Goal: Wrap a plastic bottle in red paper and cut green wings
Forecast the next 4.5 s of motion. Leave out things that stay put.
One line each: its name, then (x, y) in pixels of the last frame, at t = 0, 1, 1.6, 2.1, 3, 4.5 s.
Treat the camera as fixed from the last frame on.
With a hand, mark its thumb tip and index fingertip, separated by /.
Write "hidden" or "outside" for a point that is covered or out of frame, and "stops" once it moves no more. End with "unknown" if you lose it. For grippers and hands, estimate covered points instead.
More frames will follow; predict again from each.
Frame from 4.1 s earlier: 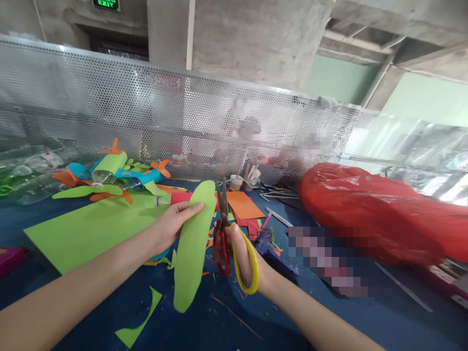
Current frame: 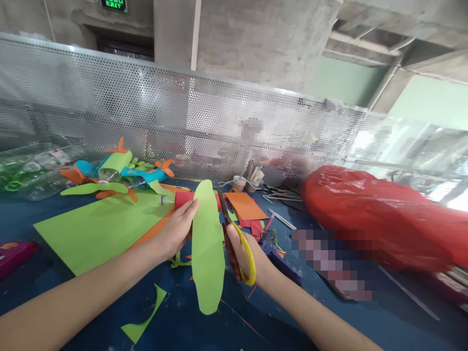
green paper wing: (208, 246) (201, 247) (219, 219) (222, 225) (219, 210) (218, 213)
yellow and red scissors: (233, 236) (227, 259) (233, 258) stops
left hand: (203, 200)/(208, 202) (205, 205)/(209, 208) (211, 210)/(225, 220) (226, 236)/(231, 228) (226, 230)/(226, 228) (221, 237)/(222, 231)
right hand: (224, 223)/(226, 248) (216, 254)/(205, 238) (225, 225)/(232, 234) (228, 222)/(233, 221) (219, 230)/(224, 232) (219, 235)/(223, 241)

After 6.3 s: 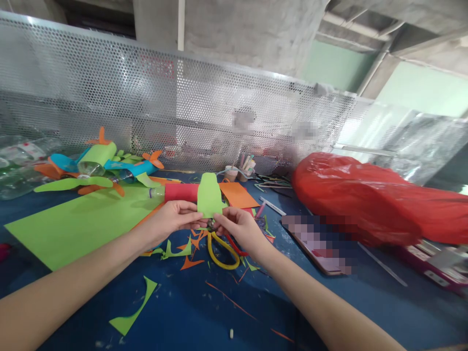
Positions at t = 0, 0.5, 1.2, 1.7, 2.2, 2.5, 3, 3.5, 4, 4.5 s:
green paper wing: (210, 196) (208, 194) (202, 200) (204, 197) (203, 201) (205, 202) (203, 202) (215, 207) (209, 211) (200, 212)
left hand: (205, 215)/(207, 213) (205, 213)/(206, 211) (211, 226)/(212, 227) (208, 222)/(212, 224) (191, 199)/(207, 207) (198, 204)/(206, 208) (210, 215)/(211, 216) (200, 205)/(205, 198) (188, 189)/(195, 191) (191, 215)/(199, 201)
right hand: (213, 212)/(218, 222) (217, 213)/(218, 220) (213, 219)/(215, 225) (212, 216)/(216, 221) (219, 212)/(218, 218) (221, 212)/(220, 218) (207, 222)/(214, 209) (225, 207)/(224, 205) (220, 208)/(220, 206) (216, 224)/(222, 226)

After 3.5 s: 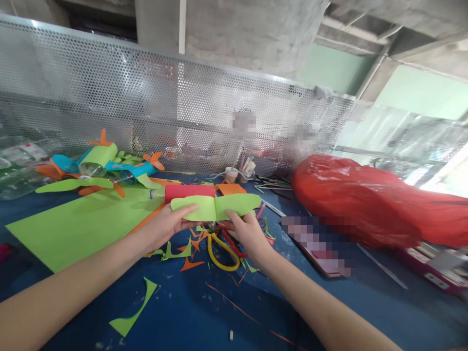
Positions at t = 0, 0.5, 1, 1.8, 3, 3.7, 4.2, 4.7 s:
green paper wing: (215, 209) (209, 212) (201, 213) (174, 190) (188, 195) stops
yellow and red scissors: (220, 246) (220, 246) (220, 246) (227, 217) (218, 229) stops
left hand: (200, 207)/(205, 199) (189, 190)/(196, 192) (191, 217)/(200, 203) (172, 191)/(176, 183) (186, 194)/(192, 185) stops
right hand: (225, 209)/(224, 207) (220, 209)/(220, 208) (217, 226)/(222, 227) (214, 207)/(214, 226) (211, 225)/(212, 246) (210, 225)/(215, 245) (210, 225)/(216, 244) (208, 222)/(215, 241)

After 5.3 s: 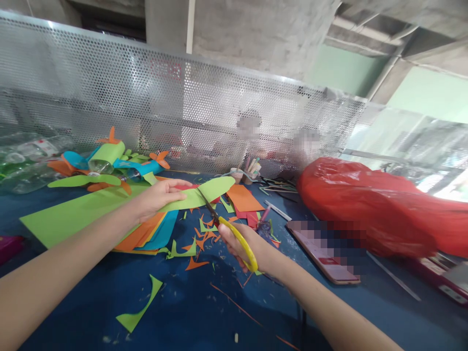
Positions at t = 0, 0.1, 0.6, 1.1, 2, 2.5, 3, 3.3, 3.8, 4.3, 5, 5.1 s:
green paper wing: (194, 197) (194, 197) (194, 198) (194, 196) (195, 201) (194, 202) (187, 206) (176, 196) (194, 208) (213, 225) (195, 232) (197, 233)
yellow and red scissors: (224, 227) (225, 227) (225, 228) (225, 228) (225, 228) (224, 228) (224, 227) (221, 238) (208, 261) (210, 261) (237, 221) (235, 221)
left hand: (192, 195)/(195, 185) (192, 195)/(194, 187) (192, 197)/(197, 190) (192, 194)/(198, 188) (194, 199)/(201, 192) (193, 199)/(200, 193) (192, 202)/(199, 195) (181, 194)/(183, 180) (198, 203)/(195, 201) (219, 207)/(217, 205) (195, 221)/(198, 208) (195, 225)/(200, 211)
right hand: (215, 223)/(227, 242) (215, 223)/(227, 241) (216, 228)/(227, 242) (216, 231)/(225, 242) (217, 228)/(224, 242) (215, 228)/(226, 241) (213, 223)/(226, 240) (208, 242)/(227, 246) (210, 266)/(222, 259) (215, 269)/(221, 258) (239, 220)/(246, 221) (238, 219)/(242, 218)

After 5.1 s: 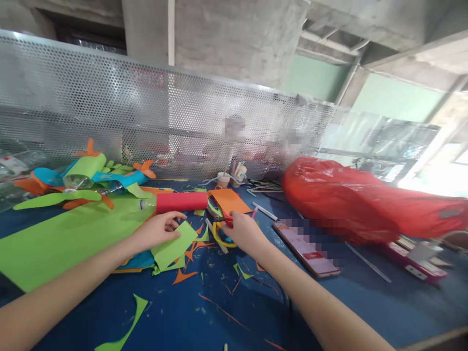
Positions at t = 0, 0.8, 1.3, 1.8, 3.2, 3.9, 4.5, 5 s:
green paper wing: (175, 246) (180, 232) stops
small orange paper sheet: (230, 201) (227, 195) (236, 176) (226, 194) (231, 202) stops
small red paper piece: hidden (238, 208) (238, 208) (238, 208) (196, 236) (204, 235) stops
left hand: (181, 234)/(186, 220) (179, 227)/(182, 224) (179, 228)/(182, 226) (180, 229)/(183, 228) (194, 245)/(205, 236) (200, 251)/(202, 232) (198, 251)/(203, 245) (199, 245)/(201, 245)
right hand: (225, 224)/(229, 223) (229, 204)/(231, 201) (243, 194)/(237, 185) (224, 202)/(225, 199) (203, 237)/(211, 242) (210, 227)/(218, 216) (214, 221)/(221, 225) (217, 217)/(226, 224)

